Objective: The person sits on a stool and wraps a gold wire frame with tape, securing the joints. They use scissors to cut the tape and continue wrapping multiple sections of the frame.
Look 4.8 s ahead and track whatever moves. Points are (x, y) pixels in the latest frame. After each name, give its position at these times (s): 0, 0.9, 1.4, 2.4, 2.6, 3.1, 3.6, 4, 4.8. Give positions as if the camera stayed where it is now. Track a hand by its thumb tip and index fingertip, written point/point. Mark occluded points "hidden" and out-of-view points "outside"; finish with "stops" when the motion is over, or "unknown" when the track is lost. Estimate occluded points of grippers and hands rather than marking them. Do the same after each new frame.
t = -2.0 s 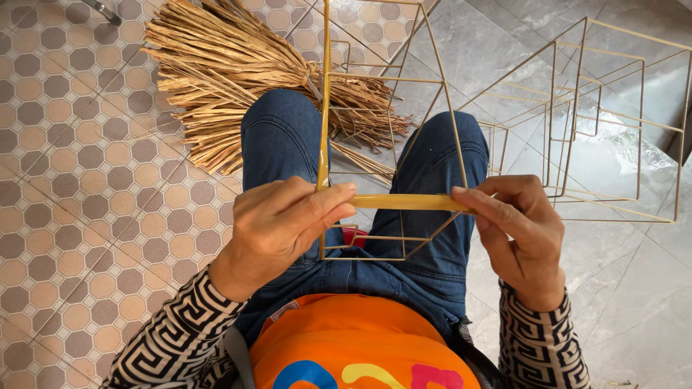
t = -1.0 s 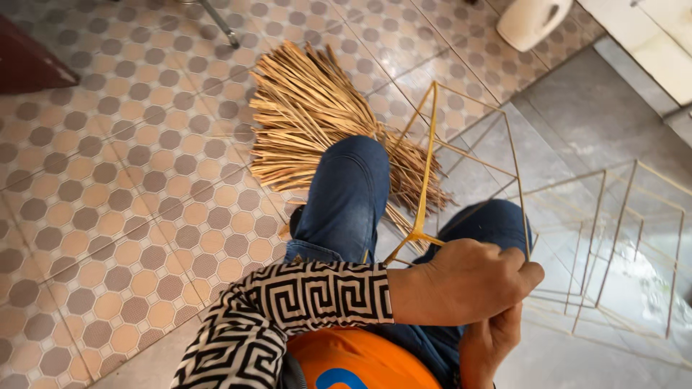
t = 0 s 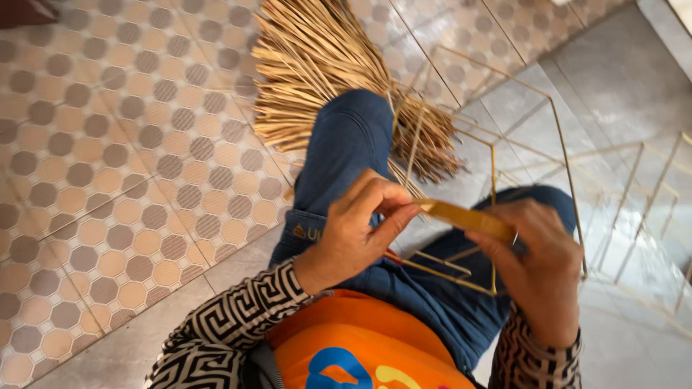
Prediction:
gold wire basket frame: (481, 173) (492, 181) (491, 183) (491, 184) (492, 183) (489, 186) (487, 184) (503, 189) (457, 200)
roll of yellow tape: (470, 220) (553, 264) (619, 309) (603, 296) (600, 293) (585, 288) (572, 283) (563, 279) (537, 291)
left hand: (412, 210)/(400, 196) (402, 222)/(406, 213) (381, 230)/(391, 220) (435, 245)/(445, 234) (469, 254)/(483, 235) (471, 258)/(463, 249) (442, 245)/(436, 231) (484, 281)/(527, 259) (540, 317)/(510, 297)
right hand: (475, 232)/(493, 213) (570, 295)/(587, 254) (592, 320)/(626, 312) (522, 269)/(529, 256) (485, 254)/(494, 243) (528, 273)/(535, 265) (510, 263)/(515, 254) (565, 309)/(598, 279) (530, 284)/(540, 279)

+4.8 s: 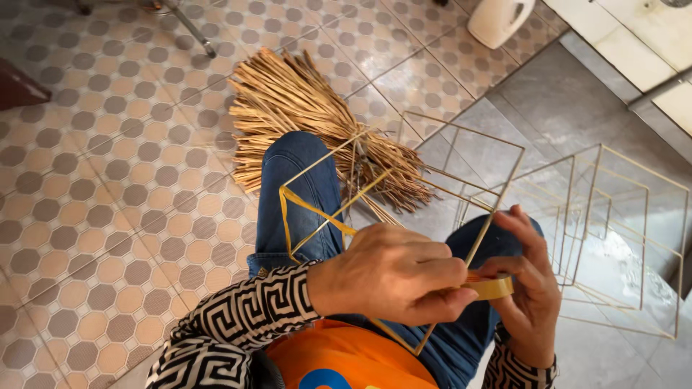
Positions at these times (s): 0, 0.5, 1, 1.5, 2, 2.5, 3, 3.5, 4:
gold wire basket frame: (400, 211) (392, 222) (417, 231) (411, 214) (413, 219) (399, 231) (399, 229) (404, 219) (401, 216)
roll of yellow tape: (484, 285) (401, 241) (366, 232) (359, 255) (627, 371) (577, 335) (562, 310) hidden hidden
left hand: (471, 297)/(445, 284) (365, 240)/(354, 208) (344, 189)/(336, 190) (322, 232)/(331, 206) (305, 248)/(309, 231) (288, 247)/(288, 240) (294, 238)/(294, 233) (331, 253)/(333, 244) (402, 274)/(383, 268)
right hand: (477, 280)/(485, 273) (413, 246)/(427, 235) (383, 252)/(396, 234) (355, 293)/(382, 273) outside (549, 342)/(584, 363) (542, 312)/(566, 332) (468, 286)/(471, 272) (457, 287)/(467, 285)

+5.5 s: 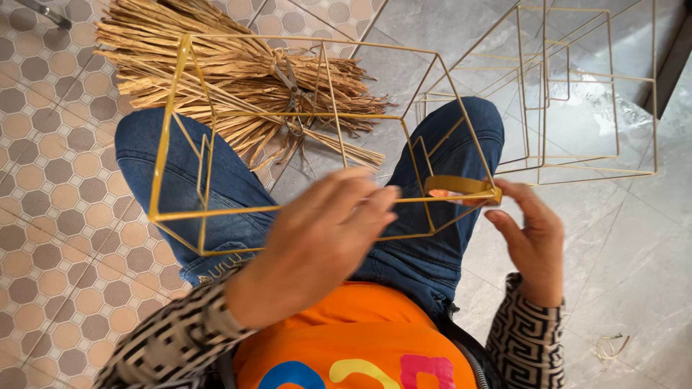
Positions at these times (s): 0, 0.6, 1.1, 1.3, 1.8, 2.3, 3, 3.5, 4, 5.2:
gold wire basket frame: (319, 140) (311, 128) (351, 135) (348, 137) (342, 140) (348, 142) (356, 142) (340, 137) (339, 139) (307, 162)
roll of yellow tape: (462, 190) (496, 195) (465, 226) (379, 195) (328, 219) (530, 226) (498, 183) (475, 174) (449, 163) (418, 212)
left hand: (384, 225)/(387, 192) (473, 231)/(435, 191) (401, 257)/(340, 215) (323, 193)/(318, 180) (283, 203)/(282, 178) (272, 212)/(267, 198) (256, 206)/(254, 195) (335, 206)/(329, 193) (332, 220)/(325, 192) (397, 254)/(357, 243)
right hand: (485, 212)/(491, 186) (484, 189)/(487, 185) (451, 198)/(477, 194) (386, 188)/(407, 179) (336, 269)/(359, 235) (516, 274)/(540, 247) (481, 199)/(509, 200) (374, 200)/(372, 185) (435, 192)/(441, 184) (423, 200)/(428, 191)

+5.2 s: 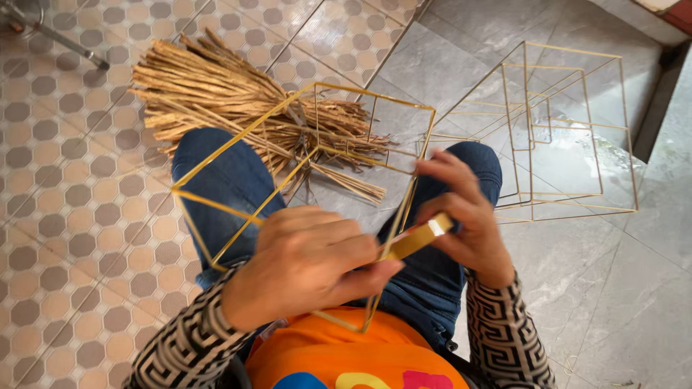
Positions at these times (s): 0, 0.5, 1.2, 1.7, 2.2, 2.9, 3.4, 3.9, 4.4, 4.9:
gold wire basket frame: (319, 189) (347, 187) (330, 165) (324, 173) (331, 176) (327, 168) (323, 164) (330, 165) (330, 167) (313, 168)
roll of yellow tape: (416, 238) (294, 211) (271, 249) (572, 224) (534, 195) hidden hidden (449, 193) (449, 193) (403, 141)
left hand: (397, 270)/(362, 260) (243, 202)/(237, 194) (242, 223)/(235, 196) (225, 232)/(216, 221) (215, 225)/(210, 223) (273, 227)/(272, 216) (287, 221)/(276, 219) (351, 228)/(345, 218) (377, 230)/(387, 200) (455, 219)/(456, 204)
right hand: (421, 227)/(426, 219) (326, 225)/(344, 201) (316, 328)/(321, 265) (561, 249)/(589, 241) (518, 211)/(549, 210) (388, 213)/(387, 198) (417, 206)/(423, 195) (372, 221)/(366, 205) (492, 212)/(498, 177) (438, 217)/(446, 194)

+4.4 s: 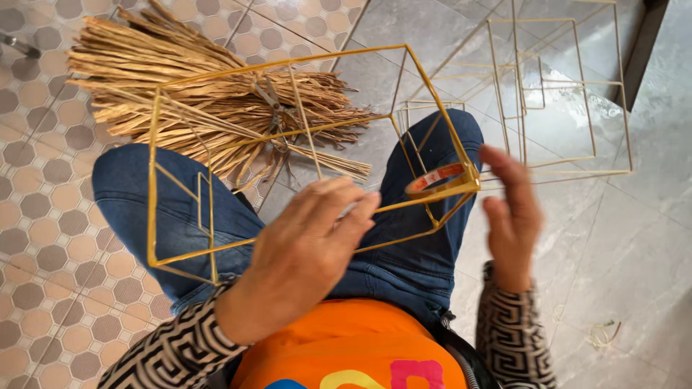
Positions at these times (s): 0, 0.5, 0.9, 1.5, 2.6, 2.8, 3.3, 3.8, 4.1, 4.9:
gold wire basket frame: (303, 162) (284, 157) (292, 138) (248, 85) (183, 17) (215, 61) (256, 119) (263, 138) (253, 135) (252, 133)
roll of yellow tape: (440, 183) (384, 127) (331, 76) outside outside (191, 9) (262, 113) (276, 138) (262, 152) (247, 114)
metal scissors: (276, 110) (276, 110) (276, 110) hidden (268, 97) (281, 92) (343, 96) (307, 118) (275, 138) (310, 168)
left hand: (365, 228)/(373, 195) (447, 198)/(447, 182) (455, 204)/(444, 192) outside/(250, 3) (152, 9)/(157, 29) (186, 27)/(193, 54) (264, 136)/(267, 150) (273, 162)/(265, 165) (270, 171)/(267, 149) (250, 150)/(244, 138)
right hand: (487, 189)/(492, 149) (428, 195)/(435, 169) (421, 193)/(414, 168) (397, 34)/(396, 25) (240, 92)/(257, 58) (258, 63)/(255, 63) (317, 100)/(323, 72) (301, 145)/(302, 109) (293, 150)/(280, 119) (318, 195)/(310, 154)

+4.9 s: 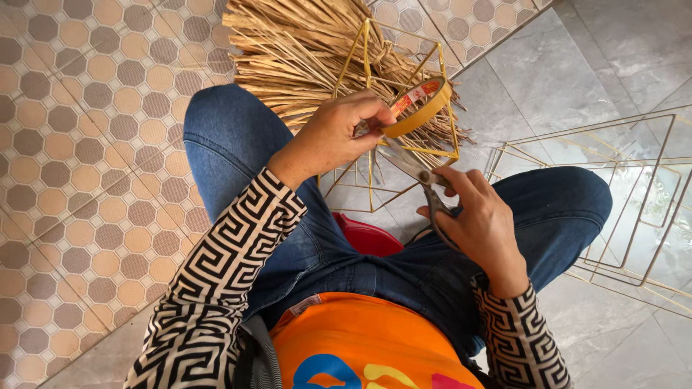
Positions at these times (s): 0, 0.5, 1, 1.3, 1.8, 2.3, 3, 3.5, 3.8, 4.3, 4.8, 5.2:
gold wire basket frame: (389, 119) (397, 117) (399, 125) (396, 131) (393, 139) (383, 173) (410, 163) (392, 164) (392, 164) (418, 149) (461, 193) (489, 200)
roll of yellow tape: (416, 106) (427, 124) (418, 107) (357, 52) (343, 84) (287, 65) (292, 62) (296, 63) (298, 66) (257, 47) (311, 83) (384, 170)
metal scissors: (424, 178) (424, 184) (415, 168) (416, 164) (358, 155) (345, 200) (440, 191) (409, 175) (456, 216) (493, 174) (649, 101) (524, 140)
left hand: (383, 136)/(386, 122) (385, 147)/(395, 142) (384, 137)/(394, 130) (366, 100)/(359, 81) (364, 112)/(357, 94) (308, 82)/(294, 62) (309, 81)/(296, 61) (315, 81)/(301, 61) (314, 89)/(301, 69) (297, 82)/(274, 65) (328, 126)/(314, 104) (383, 209)/(381, 188)
right hand: (422, 210)/(438, 168) (408, 190)/(427, 150) (412, 195)/(421, 150) (411, 193)/(429, 160) (367, 181)/(375, 152) (334, 222)/(351, 197) (414, 202)/(422, 162) (400, 194)/(415, 181) (436, 214)/(439, 200) (472, 200)/(471, 165) (543, 118)/(572, 77) (495, 138)/(491, 104)

